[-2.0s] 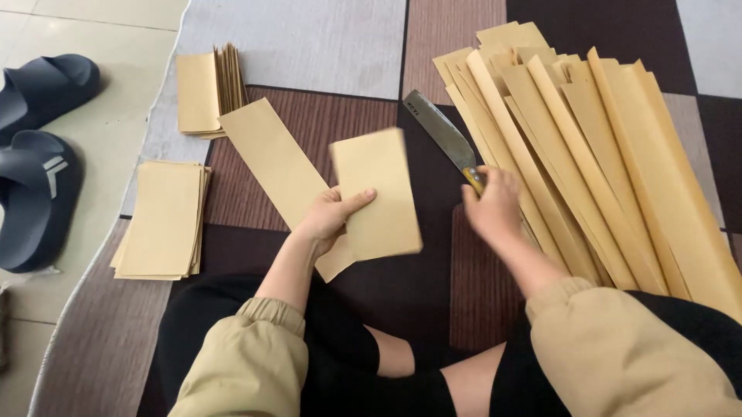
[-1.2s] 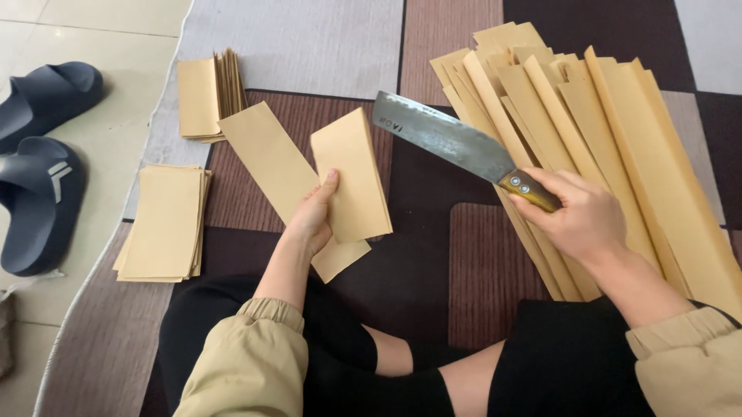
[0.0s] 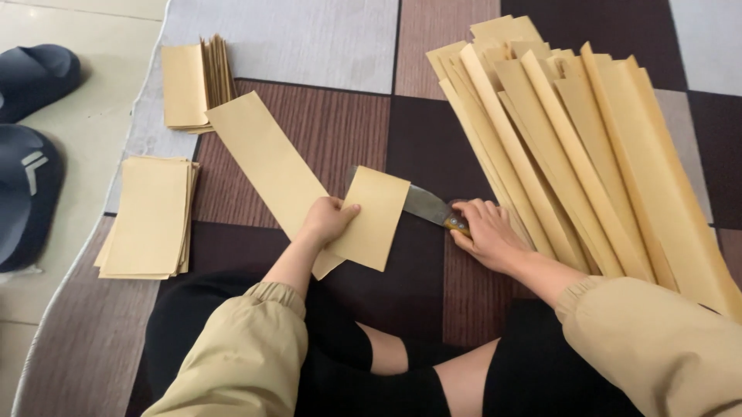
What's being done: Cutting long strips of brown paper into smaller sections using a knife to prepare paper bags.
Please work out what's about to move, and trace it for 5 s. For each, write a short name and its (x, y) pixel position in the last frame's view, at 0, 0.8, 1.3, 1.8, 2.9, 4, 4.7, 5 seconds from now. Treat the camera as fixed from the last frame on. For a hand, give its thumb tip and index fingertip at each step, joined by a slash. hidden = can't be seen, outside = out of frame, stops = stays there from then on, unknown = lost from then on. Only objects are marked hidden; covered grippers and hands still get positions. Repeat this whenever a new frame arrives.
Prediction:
knife with wooden handle: (431, 208) (415, 184) (414, 185) (410, 177) (475, 153) stops
folded brown paper piece: (371, 218) (375, 203) (378, 202) (378, 199) (157, 202) (151, 209) stops
short brown paper strip: (276, 174) (276, 174) (276, 174) (276, 174) (276, 174) (312, 157) (434, 149) (385, 201)
left hand: (360, 207)/(351, 213) (356, 212)/(347, 216) (360, 209)/(352, 213) (358, 207)/(350, 211) (128, 200)/(126, 202) (276, 141)/(275, 148) (341, 184)/(349, 221) (334, 207)/(269, 177)
right hand: (451, 234)/(453, 208) (423, 211)/(427, 193) (425, 214)/(430, 195) (418, 205)/(423, 187) (426, 251)/(424, 235) (413, 248)/(408, 229) (425, 196)/(411, 213) (402, 241)/(408, 261)

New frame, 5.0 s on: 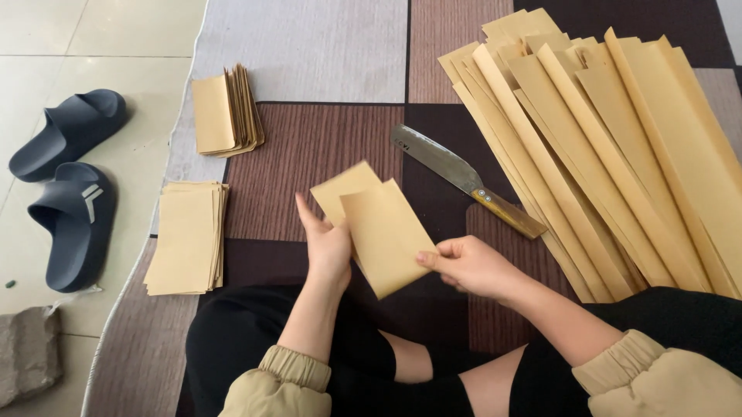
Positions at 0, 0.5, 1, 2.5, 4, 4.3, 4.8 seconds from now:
short brown paper strip: (380, 232) (392, 222) (408, 230) (419, 221) (401, 248) (418, 280) (426, 208)
left hand: (353, 225)/(291, 200) (371, 197)/(376, 194) (399, 216)/(398, 215) (379, 202)/(376, 214) (389, 214)/(378, 224) (432, 263)/(404, 255) (368, 202)/(389, 190)
right hand: (420, 256)/(428, 276) (422, 246)/(431, 270) (449, 208)/(466, 184) (479, 186)/(474, 183) (467, 186)/(469, 177) (414, 240)/(421, 254) (485, 180)/(478, 183)

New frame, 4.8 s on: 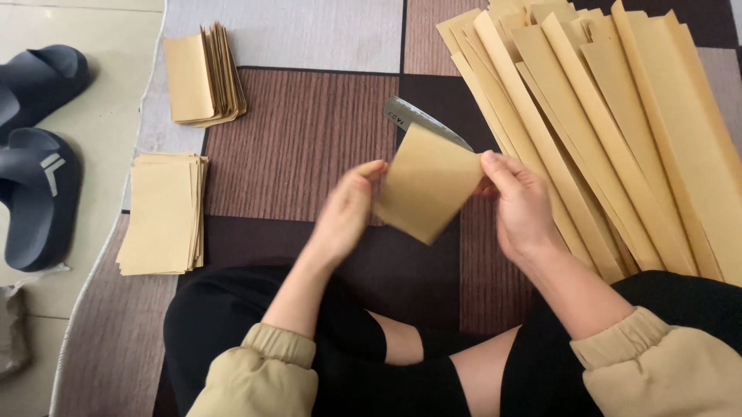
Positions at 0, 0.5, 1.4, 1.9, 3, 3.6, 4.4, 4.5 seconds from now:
knife with wooden handle: (446, 133) (446, 133) (470, 163) (462, 172) (423, 180) (407, 180) (415, 179) (413, 179)
short brown paper strip: (428, 184) (385, 201) (330, 172) (341, 177) (373, 203) stops
left hand: (362, 177)/(384, 164) (366, 179)/(373, 185) (310, 163)/(325, 166) (318, 163)/(329, 168) (366, 212)/(345, 192) (363, 214)/(344, 196) (357, 212)/(343, 196) (354, 211)/(340, 194)
right hand: (487, 156)/(480, 159) (473, 161)/(488, 147) (492, 190)/(502, 151) (481, 195)/(485, 163) (440, 197)/(445, 178) (412, 200)/(408, 183) (427, 198)/(422, 181) (426, 198)/(420, 180)

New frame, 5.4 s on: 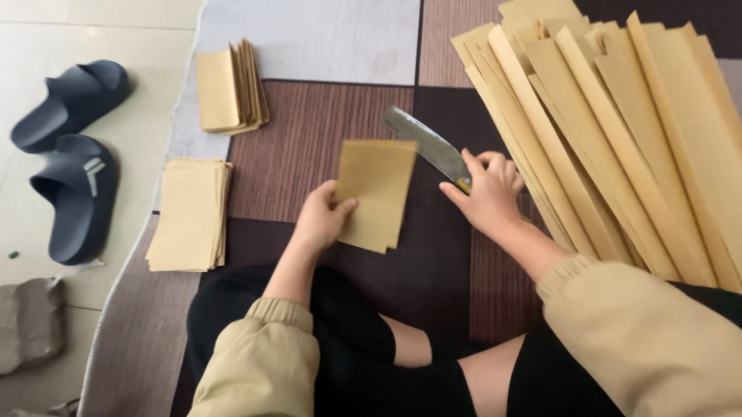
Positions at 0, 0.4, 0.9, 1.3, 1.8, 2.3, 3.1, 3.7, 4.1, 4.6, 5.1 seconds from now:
short brown paper strip: (376, 195) (172, 197) (175, 216) stops
long brown paper strip: hidden hidden hidden (700, 135) (703, 150) (694, 148) (685, 146) (681, 139) (674, 110) (372, 280) (404, 175)
left hand: (359, 200)/(353, 187) (161, 204)/(151, 209) (157, 221)/(127, 215) (346, 205)/(344, 195) (353, 204)/(361, 199) (355, 204)/(363, 199) (356, 206)/(365, 200) (358, 206)/(366, 200) (362, 206)/(365, 201) (380, 215)/(405, 220) (392, 239)/(404, 228)
right hand: (445, 188)/(465, 155) (475, 235)/(477, 219) (470, 224)/(476, 208) (688, 167)/(689, 175) (697, 182)/(694, 199) (680, 201)/(675, 211) (680, 179)/(673, 193) (660, 160)/(685, 168) (673, 127)/(682, 126) (385, 338)/(374, 339) (450, 215)/(445, 219)

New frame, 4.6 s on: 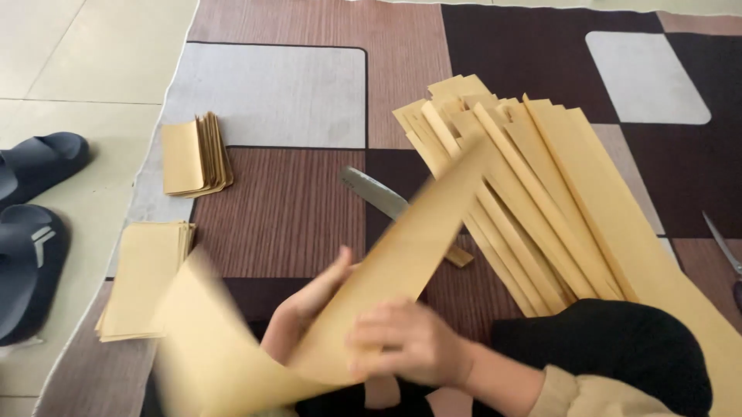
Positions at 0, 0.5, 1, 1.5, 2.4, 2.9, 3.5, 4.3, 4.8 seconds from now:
long brown paper strip: (348, 319) (369, 223) (398, 222) (419, 226) (381, 255) (383, 264) (392, 275) (439, 253) (408, 233)
left hand: (351, 260)/(373, 264) (363, 282)/(373, 271) (388, 302)/(396, 296) (388, 303)/(398, 269) (355, 230)/(359, 224) (355, 238)/(364, 239) (375, 248)/(381, 242) (368, 285)/(363, 288) (296, 235)/(307, 251)
right hand: (365, 365)/(356, 369) (412, 256)/(409, 260) (404, 227)/(406, 233) (413, 206)/(423, 198) (377, 246)/(382, 226) (394, 210)/(401, 173) (386, 210)/(376, 209) (556, 159)/(548, 176) (518, 185)/(517, 187)

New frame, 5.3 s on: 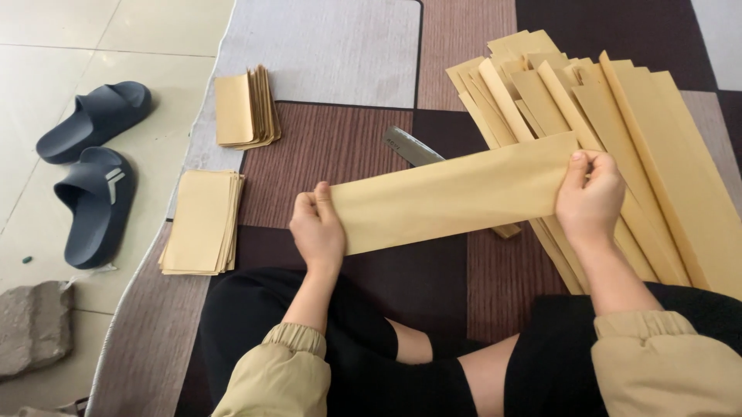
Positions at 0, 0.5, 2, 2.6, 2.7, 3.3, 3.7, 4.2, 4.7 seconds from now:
knife with wooden handle: (420, 153) (420, 153) (420, 153) (462, 174) (473, 166) (468, 218) (467, 222) (456, 243) (464, 224)
long brown paper strip: (452, 197) (442, 198) (371, 208) (357, 196) (352, 199) (360, 196) (364, 189) stops
left hand: (320, 185)/(325, 210) (304, 182)/(308, 222) (363, 209)/(353, 204) (323, 204)/(327, 188) (316, 206)/(322, 192) (328, 203)/(329, 193) (376, 243)/(335, 187) (360, 222)/(336, 192) (355, 210)/(339, 193)
right hand: (582, 155)/(576, 159) (572, 158)/(567, 164) (420, 272)/(427, 268) (474, 226)/(481, 191) (490, 214)/(495, 179) (502, 254)/(505, 222) (499, 257)/(500, 222) (496, 268)/(485, 237) (497, 259)/(495, 225)

